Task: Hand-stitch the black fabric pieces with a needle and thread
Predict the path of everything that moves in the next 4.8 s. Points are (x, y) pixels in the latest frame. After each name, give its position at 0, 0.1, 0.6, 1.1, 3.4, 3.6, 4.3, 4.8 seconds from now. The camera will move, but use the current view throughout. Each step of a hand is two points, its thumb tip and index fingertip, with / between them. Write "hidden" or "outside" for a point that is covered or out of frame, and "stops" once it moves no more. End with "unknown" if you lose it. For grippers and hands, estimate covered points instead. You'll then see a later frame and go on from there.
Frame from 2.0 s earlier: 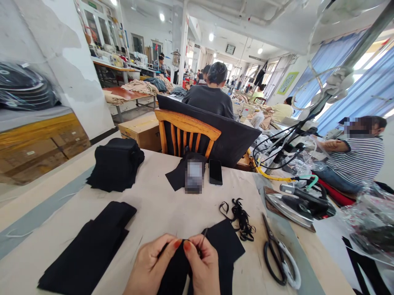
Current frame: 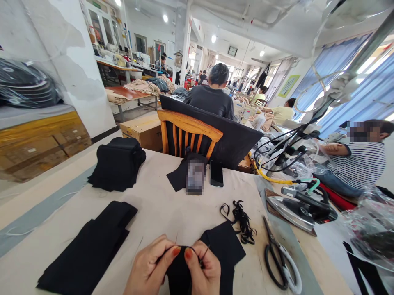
black fabric strip: (179, 272) (180, 272) (183, 271) (184, 267) hidden (166, 264) (164, 280) (166, 279)
small metal needle tool: (206, 253) (207, 252) (211, 249) (212, 247) (206, 189) (186, 239) (180, 262) (180, 261)
left hand: (179, 247)/(178, 266) (180, 247)/(182, 263) (182, 251)/(184, 251) (181, 244)/(183, 251) unknown
right hand: (191, 250)/(187, 270) (192, 248)/(188, 267) (196, 246)/(192, 265) (196, 244)/(191, 259) (196, 185)/(191, 188) (176, 242)/(178, 246) (190, 254)/(197, 269) (190, 252)/(203, 268)

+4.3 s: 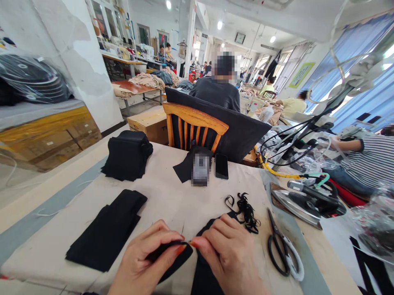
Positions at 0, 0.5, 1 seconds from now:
left hand: (180, 244)/(187, 246) (181, 243)/(187, 247) (182, 247)/(186, 263)
right hand: (197, 236)/(203, 249) (197, 234)/(208, 249) (193, 240)/(210, 252)

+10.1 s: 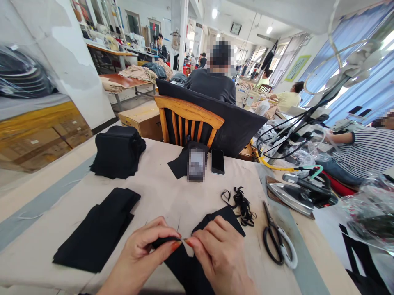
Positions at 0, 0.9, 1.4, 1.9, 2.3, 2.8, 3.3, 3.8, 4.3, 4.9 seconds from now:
black fabric strip: (179, 264) (169, 264) (171, 265) (173, 265) (175, 265) (174, 266) (177, 265) (178, 270) (178, 268) (169, 274)
small metal needle tool: (184, 240) (183, 240) (184, 244) (183, 250) (186, 240) (189, 242) (191, 234) (185, 242) (185, 242) (184, 250)
left hand: (177, 240)/(183, 243) (178, 237)/(180, 251) (176, 242)/(180, 257) (172, 246)/(180, 252) (177, 244)/(185, 249) (180, 237)/(178, 251) (180, 240)/(184, 243) (177, 242)/(181, 245) (177, 242)/(181, 245) (178, 248)/(177, 259)
right hand: (193, 236)/(193, 246) (193, 237)/(193, 253) (192, 242)/(191, 263) (184, 250)/(183, 271) (180, 247)/(183, 259) (179, 247)/(186, 260) (190, 241)/(185, 255) (198, 242)/(192, 253) (198, 241)/(192, 254) (191, 246)/(199, 262)

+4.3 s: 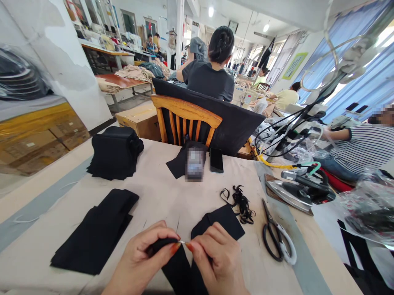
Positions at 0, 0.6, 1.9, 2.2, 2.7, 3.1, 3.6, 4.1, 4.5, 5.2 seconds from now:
black fabric strip: (177, 268) (167, 274) (167, 271) (168, 270) (166, 274) (177, 257) (174, 250) (173, 252) (179, 262) (177, 267)
small metal needle tool: (183, 242) (182, 249) (180, 249) (181, 248) (184, 247) (201, 233) (204, 219) (201, 218) (189, 230) (179, 239)
left hand: (176, 241)/(180, 244) (177, 248)/(176, 259) (170, 248)/(174, 262) (167, 252)/(176, 264) (174, 244)/(179, 256) (178, 237)/(179, 229) (178, 229)/(178, 234) (172, 225)/(175, 219) (175, 233)/(180, 236) (170, 242)/(174, 243)
right hand: (197, 240)/(191, 254) (190, 246)/(198, 261) (190, 247)/(186, 266) unknown

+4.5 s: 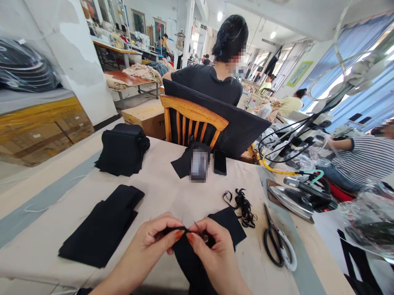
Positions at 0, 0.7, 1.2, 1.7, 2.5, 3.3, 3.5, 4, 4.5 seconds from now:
black fabric strip: (188, 258) (186, 263) (177, 262) (179, 260) (182, 238) (168, 260) (175, 263) (186, 251) (176, 248)
small metal needle tool: (197, 228) (188, 236) (184, 238) (186, 247) hidden (191, 245) (189, 239) (210, 218) (205, 216)
left hand: (183, 230)/(188, 233) (179, 239)/(183, 239) (178, 238)/(184, 244) (179, 238)/(181, 256) (175, 242)/(187, 241) (176, 240)/(181, 254) (180, 234)/(185, 240) (183, 226)/(182, 213) (178, 223)/(180, 231)
right hand: (190, 233)/(191, 241) (199, 231)/(194, 246) (195, 233)/(199, 248) (192, 241)/(183, 277) unknown

